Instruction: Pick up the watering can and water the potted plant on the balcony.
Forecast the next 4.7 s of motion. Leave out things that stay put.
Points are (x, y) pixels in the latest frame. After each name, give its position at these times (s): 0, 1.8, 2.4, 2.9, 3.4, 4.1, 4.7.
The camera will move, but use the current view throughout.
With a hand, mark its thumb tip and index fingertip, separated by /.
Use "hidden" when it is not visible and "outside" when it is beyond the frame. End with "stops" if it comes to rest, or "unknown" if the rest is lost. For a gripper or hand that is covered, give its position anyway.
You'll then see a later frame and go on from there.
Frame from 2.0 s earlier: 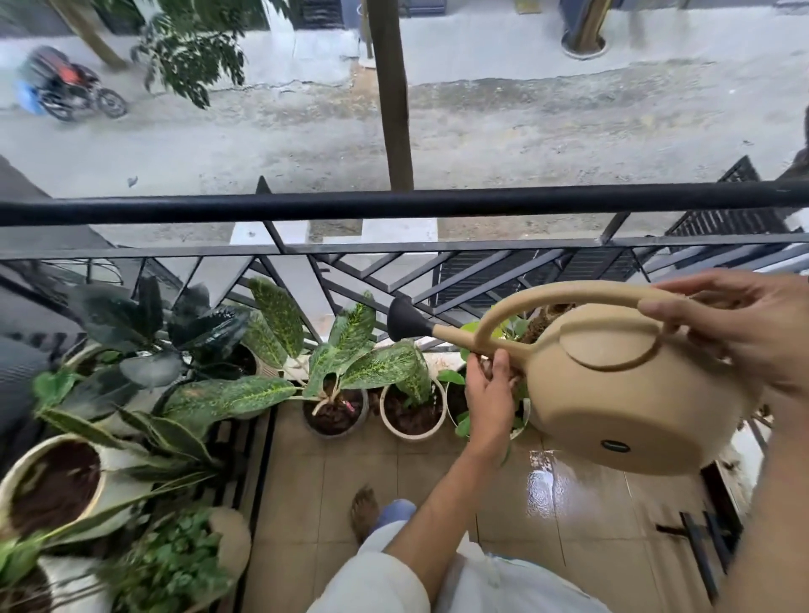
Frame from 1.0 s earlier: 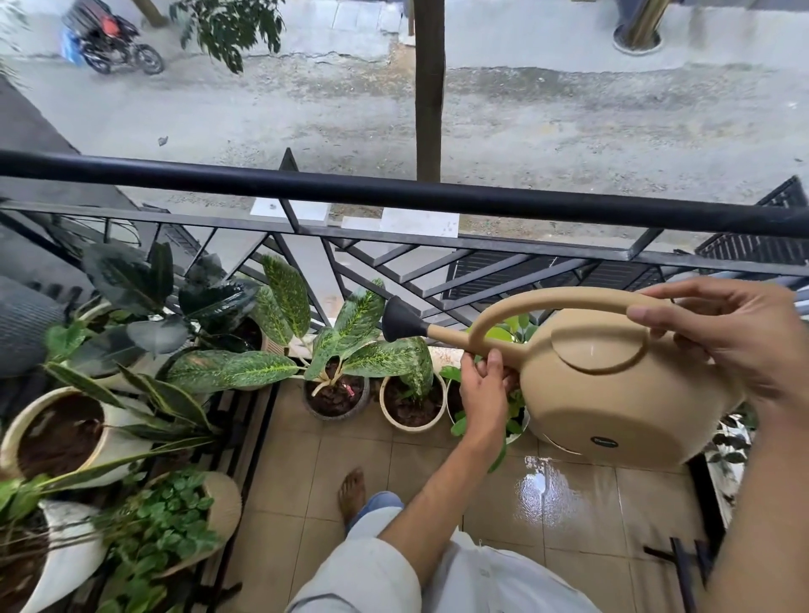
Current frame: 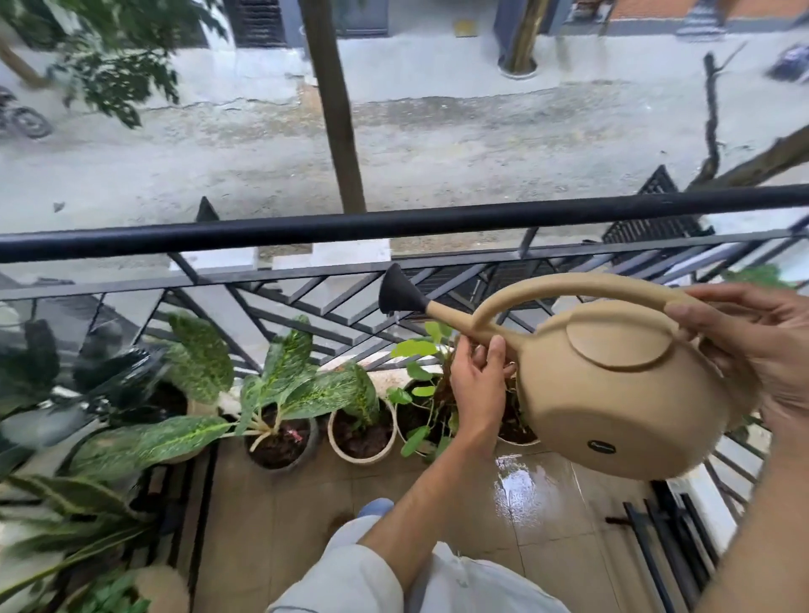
tan watering can with black nozzle: (613, 375) hidden hidden hidden (732, 345) (760, 348) (761, 351)

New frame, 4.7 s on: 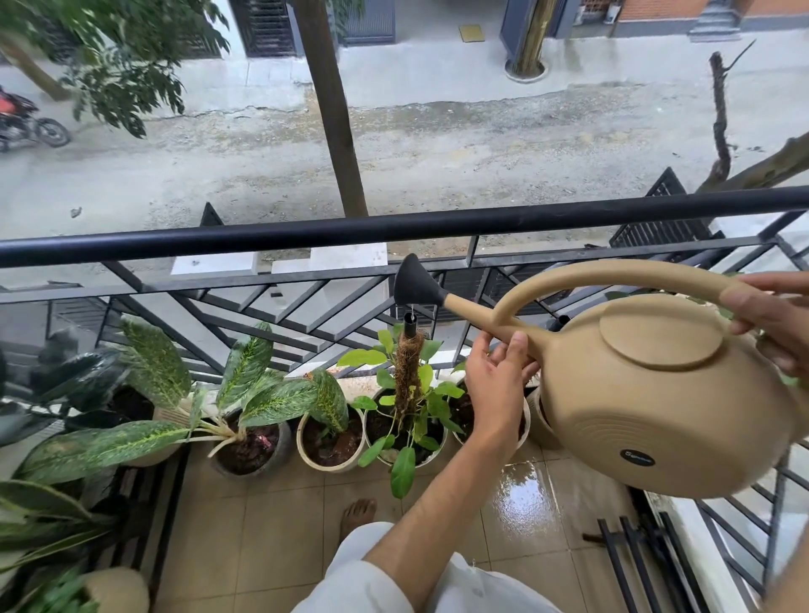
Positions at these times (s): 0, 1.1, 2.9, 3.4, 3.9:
tan watering can with black nozzle: (655, 379) (645, 396) hidden hidden hidden
left hand: (518, 337)/(507, 325) (509, 351)/(502, 335) unknown
right hand: (760, 274)/(727, 267) (740, 300)/(714, 281) unknown

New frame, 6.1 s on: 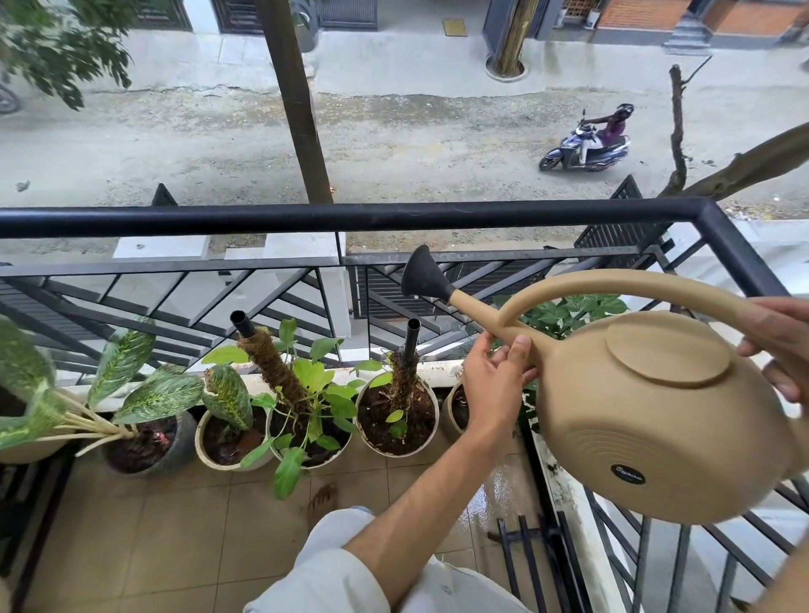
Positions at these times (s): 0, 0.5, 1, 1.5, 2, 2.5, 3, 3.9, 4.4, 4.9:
tan watering can with black nozzle: (652, 398) (652, 398) (636, 399) (637, 399) (652, 408) (648, 401) (647, 403) (641, 415) (676, 424) (676, 405)
left hand: (525, 342)/(512, 324) (524, 341)/(507, 325) (515, 348)/(502, 334) (515, 349)/(492, 336) (524, 352)/(509, 338) (519, 347)/(501, 336) (518, 350)/(497, 338) (513, 368)/(499, 354) (543, 363)/(524, 351) (543, 347)/(527, 335)
right hand: (760, 311)/(741, 319) (770, 297)/(735, 305) (743, 307)/(712, 306) (749, 299)/(718, 305) (750, 311)/(725, 310) (742, 300)/(721, 301) (738, 302)/(717, 298) (740, 313)/(718, 309) (787, 328)/(761, 324) (784, 303)/(752, 299)

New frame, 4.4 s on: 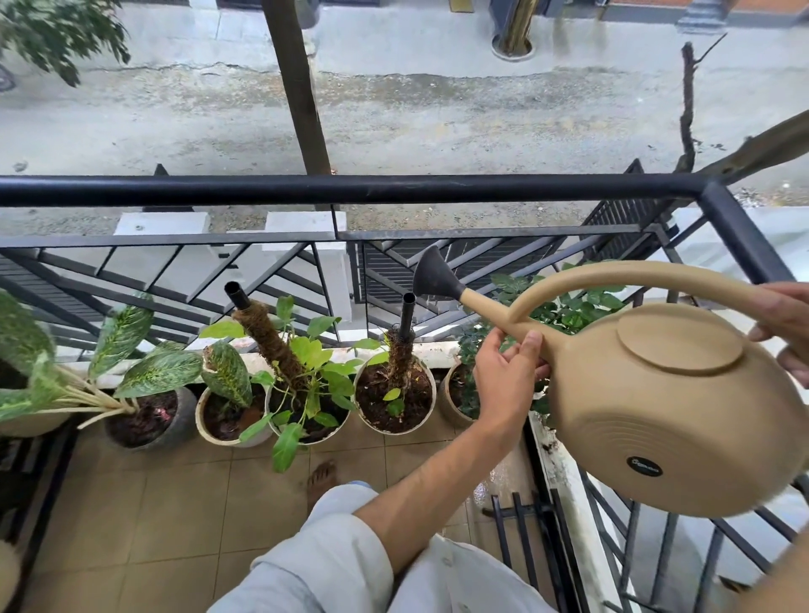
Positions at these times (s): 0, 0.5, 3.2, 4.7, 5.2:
tan watering can with black nozzle: (665, 391) (666, 371) hidden outside outside
left hand: (535, 333)/(517, 323) (536, 317)/(520, 307) unknown
right hand: (779, 291)/(755, 291) (777, 262)/(746, 263) unknown

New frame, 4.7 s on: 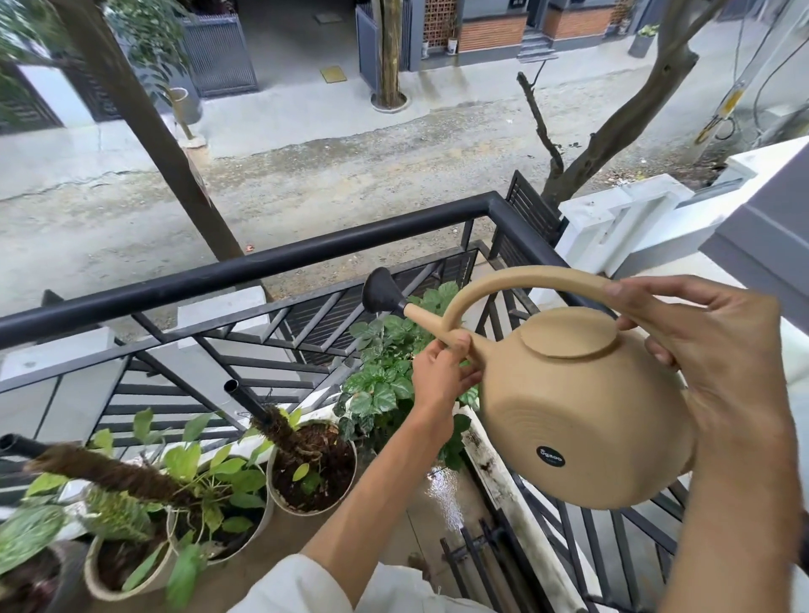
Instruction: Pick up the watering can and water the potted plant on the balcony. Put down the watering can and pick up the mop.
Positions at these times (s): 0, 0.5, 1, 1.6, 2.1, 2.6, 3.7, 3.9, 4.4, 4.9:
tan watering can with black nozzle: (578, 392) (639, 427) (610, 378) (553, 446) (528, 534) (510, 577) (496, 546) (495, 552) (486, 571) outside
left hand: (471, 345)/(474, 342) (524, 360)/(525, 357) (499, 324)/(502, 319) (507, 380)/(501, 354) (501, 487)/(503, 461) (428, 495)/(431, 488) (429, 532)/(432, 537) (419, 521)/(422, 526) (385, 541)/(387, 546) outside
right hand: (623, 281)/(629, 282) (722, 316)/(719, 316) (674, 274)/(681, 272) (585, 461)/(601, 463) (535, 559)/(536, 562) (513, 566)/(513, 580) (506, 549)/(510, 567) (507, 557)/(511, 573) (501, 587)/(515, 581) outside

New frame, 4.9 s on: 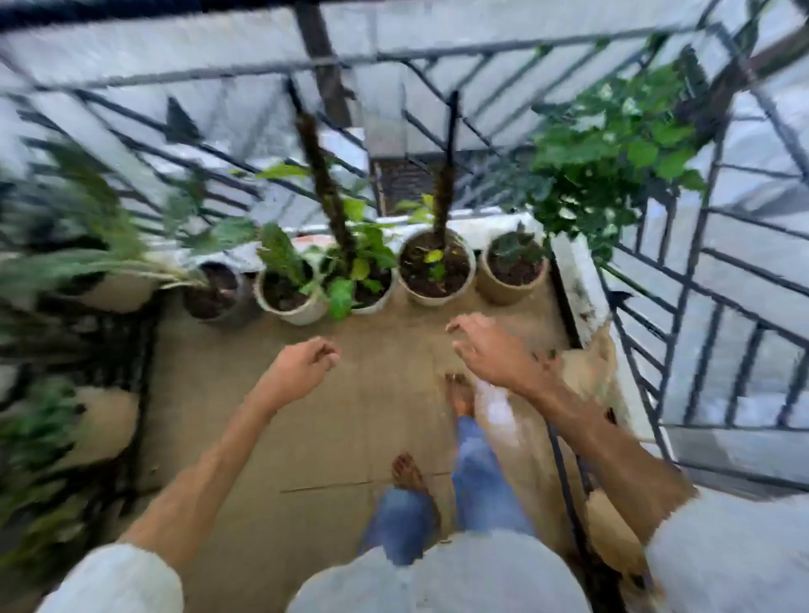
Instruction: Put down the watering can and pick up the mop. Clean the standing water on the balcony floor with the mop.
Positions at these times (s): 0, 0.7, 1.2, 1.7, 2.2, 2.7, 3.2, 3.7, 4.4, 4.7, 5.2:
left hand: (331, 362)/(333, 359) outside outside outside unknown
right hand: (455, 343)/(453, 332) outside outside outside outside outside outside outside outside outside outside

